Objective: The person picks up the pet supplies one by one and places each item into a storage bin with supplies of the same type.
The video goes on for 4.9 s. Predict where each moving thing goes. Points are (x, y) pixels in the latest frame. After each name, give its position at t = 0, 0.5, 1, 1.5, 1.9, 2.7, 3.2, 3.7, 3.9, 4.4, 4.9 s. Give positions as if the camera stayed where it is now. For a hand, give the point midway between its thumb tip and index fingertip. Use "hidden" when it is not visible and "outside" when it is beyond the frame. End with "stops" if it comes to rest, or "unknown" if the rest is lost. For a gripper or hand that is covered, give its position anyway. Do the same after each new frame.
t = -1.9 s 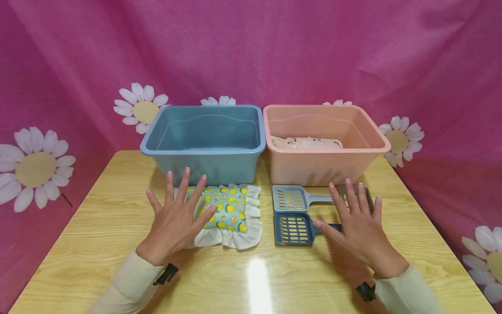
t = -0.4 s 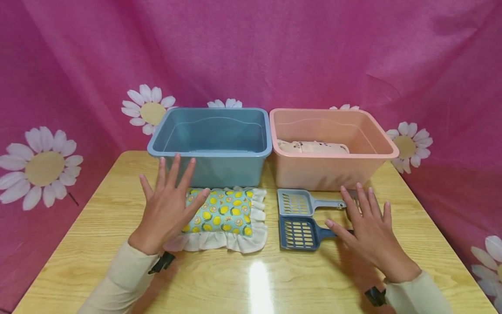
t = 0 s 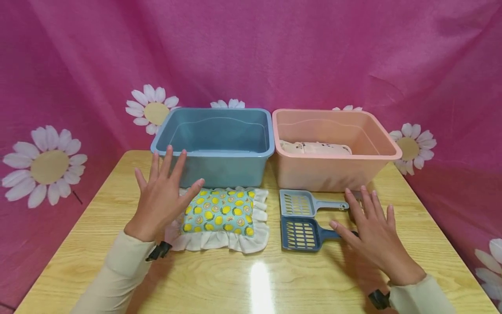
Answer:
brown litter scoop: (358, 202) (358, 202) (358, 202) (358, 202) (358, 202) (358, 202) (358, 202) (378, 207) (379, 207) (381, 205) (386, 206)
left hand: (199, 167) (186, 152) (181, 144) (178, 138) unknown
right hand: (338, 204) (341, 205) (347, 208) (353, 210) (360, 211) (373, 223) (375, 235) (377, 242) (381, 241) (386, 234) (394, 231)

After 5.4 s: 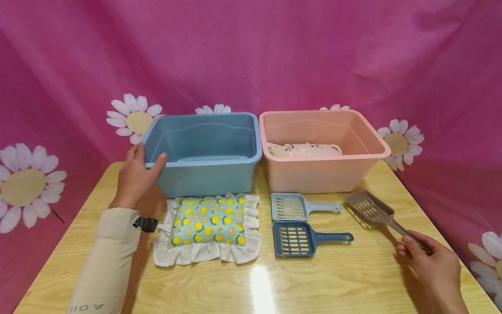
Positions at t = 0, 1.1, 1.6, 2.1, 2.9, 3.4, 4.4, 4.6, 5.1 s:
brown litter scoop: (380, 215) (360, 205) (344, 193) (323, 176) (295, 153) (283, 144) (252, 131) (243, 130) (229, 131)
right hand: (398, 230) (394, 222) (379, 207) (359, 188) (328, 162) (316, 151) (284, 136) (274, 135) (257, 134)

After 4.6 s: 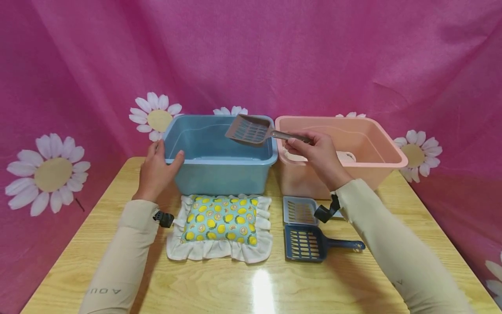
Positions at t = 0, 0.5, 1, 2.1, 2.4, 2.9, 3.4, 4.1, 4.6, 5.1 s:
brown litter scoop: (262, 132) (247, 132) (237, 133) (229, 147) (230, 151) (230, 154) (225, 157) stops
right hand: (290, 138) (274, 136) (262, 135) (249, 142) (247, 145) (244, 149) (245, 146) (259, 139) (281, 151) (309, 165)

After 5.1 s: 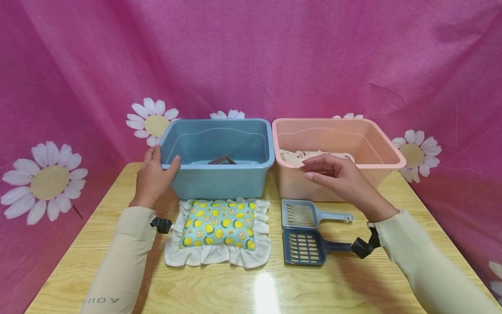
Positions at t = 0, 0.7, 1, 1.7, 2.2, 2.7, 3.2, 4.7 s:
right hand: (305, 169) (336, 193) (342, 200) (344, 203) (343, 205) (343, 207) (338, 208) (334, 212)

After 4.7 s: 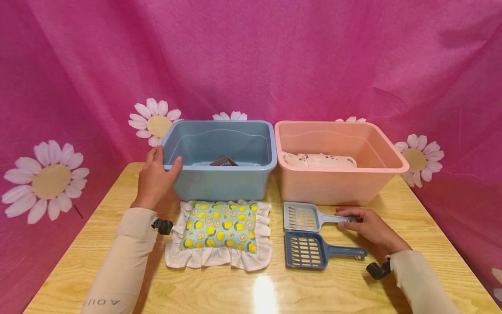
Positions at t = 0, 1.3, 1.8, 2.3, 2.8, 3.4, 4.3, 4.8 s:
light blue litter scoop: (314, 218) (315, 216) (315, 213) (316, 208) (313, 204) (311, 201) (306, 172) (299, 160)
right hand: (336, 215) (340, 212) (341, 210) (342, 207) (341, 202) (340, 198) (335, 174) (329, 163)

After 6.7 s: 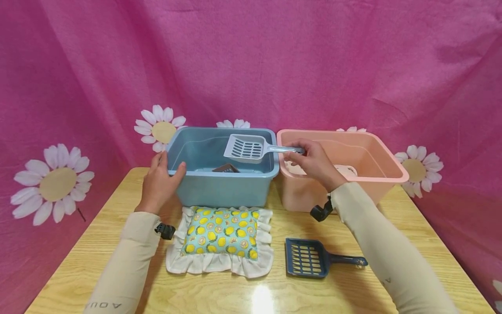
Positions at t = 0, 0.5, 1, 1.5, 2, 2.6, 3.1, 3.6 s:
light blue litter scoop: (258, 148) (247, 150) (239, 150) (233, 154) (233, 151) (232, 158) (226, 170) (226, 170)
right hand: (286, 152) (275, 151) (266, 150) (259, 151) (257, 148) (254, 153) stops

